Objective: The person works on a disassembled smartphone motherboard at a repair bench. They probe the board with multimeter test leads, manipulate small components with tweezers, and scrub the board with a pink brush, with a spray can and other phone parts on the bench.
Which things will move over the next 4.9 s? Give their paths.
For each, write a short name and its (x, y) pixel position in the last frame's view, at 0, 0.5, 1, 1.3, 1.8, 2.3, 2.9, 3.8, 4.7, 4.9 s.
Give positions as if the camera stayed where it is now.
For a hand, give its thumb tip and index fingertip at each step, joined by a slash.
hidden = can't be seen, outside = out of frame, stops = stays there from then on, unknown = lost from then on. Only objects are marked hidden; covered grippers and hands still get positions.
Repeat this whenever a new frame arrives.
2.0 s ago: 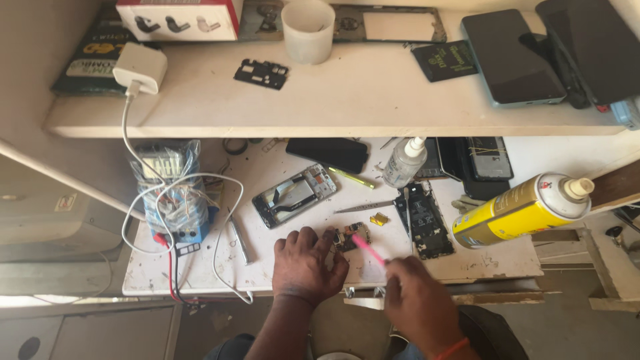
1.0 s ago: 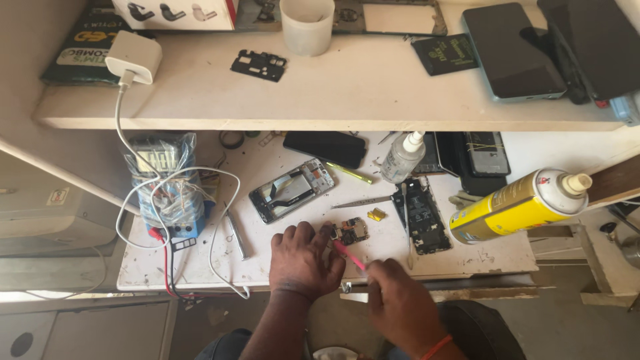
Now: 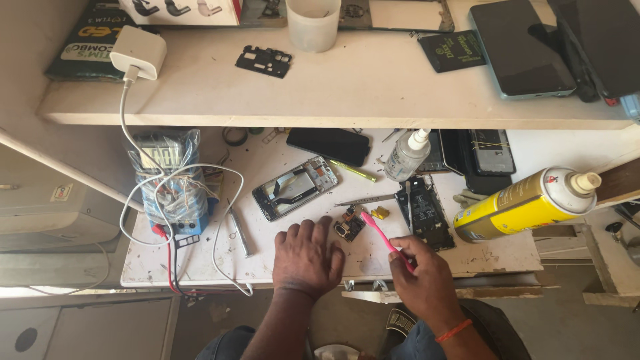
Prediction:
pink toothbrush: (386, 240) (384, 237) (371, 235) (370, 235) (383, 232) (389, 234) (376, 244) (371, 244) (373, 255) (375, 242)
right hand: (392, 255)/(394, 242) (395, 259)/(384, 229) (388, 262)/(374, 231) (384, 260)/(370, 230) (394, 259)/(381, 229) (399, 255)/(390, 229) (395, 262)/(381, 233) (388, 264)/(371, 236) (393, 271)/(374, 242) (391, 267)/(374, 236)

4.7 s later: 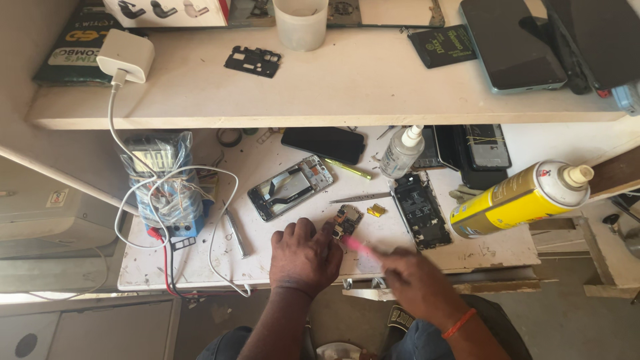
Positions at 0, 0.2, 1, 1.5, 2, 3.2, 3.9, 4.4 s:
pink toothbrush: (370, 253) (372, 240) (367, 250) (367, 234) (358, 237) (363, 255) (363, 248) (362, 257)
right hand: (390, 268)/(371, 240) (388, 264)/(370, 234) (384, 267)/(366, 236) (382, 258)/(368, 230) (375, 256)/(361, 228) (381, 273)/(363, 246) (378, 267)/(361, 240) (379, 274)/(362, 246)

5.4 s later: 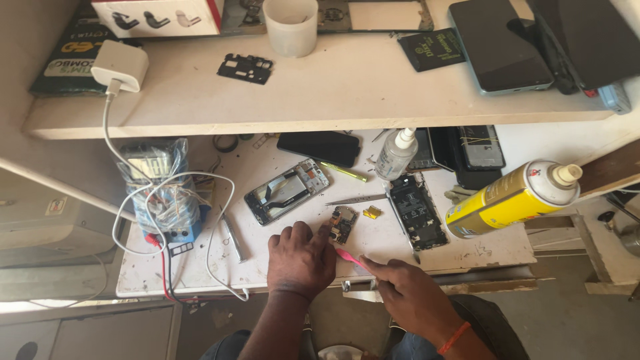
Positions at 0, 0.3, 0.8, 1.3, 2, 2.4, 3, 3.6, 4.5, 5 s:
pink toothbrush: (362, 265) (358, 250) (363, 232) (363, 235) (361, 256) (359, 257) (356, 241) (360, 233) (368, 248) (372, 235)
right hand: (377, 280)/(359, 255) (374, 269)/(358, 242) (374, 256)/(360, 228) (377, 260)/(364, 231) (379, 276)/(362, 242) (373, 271)/(357, 239) (371, 259)/(356, 230) (371, 256)/(358, 229) (380, 271)/(363, 244) (384, 259)/(367, 231)

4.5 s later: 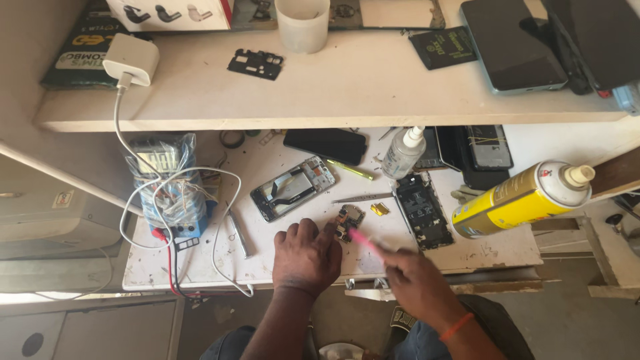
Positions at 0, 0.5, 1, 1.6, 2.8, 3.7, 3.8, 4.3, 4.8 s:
pink toothbrush: (373, 247) (377, 234) (370, 229) (370, 211) (418, 195) (409, 200) (383, 217) (355, 242) (383, 218)
smartphone motherboard: (348, 221) (347, 222) (345, 222) (346, 221) (370, 197) (369, 203) (370, 210) (347, 234) (343, 229)
left hand: (334, 244)/(334, 221) (335, 244)/(333, 223) (335, 243)/(334, 221) (339, 244)/(325, 222) (344, 247)/(323, 221) (344, 246)/(322, 222) (345, 247)/(321, 220) (348, 256)/(322, 219) (351, 257)/(322, 223)
right hand: (385, 270)/(368, 243) (389, 258)/(372, 230) (381, 255)/(367, 228) (361, 232)/(369, 207) (391, 204)/(393, 203) (382, 204)/(388, 205) (373, 217)/(380, 212) (350, 253)/(360, 243) (389, 232)/(389, 225)

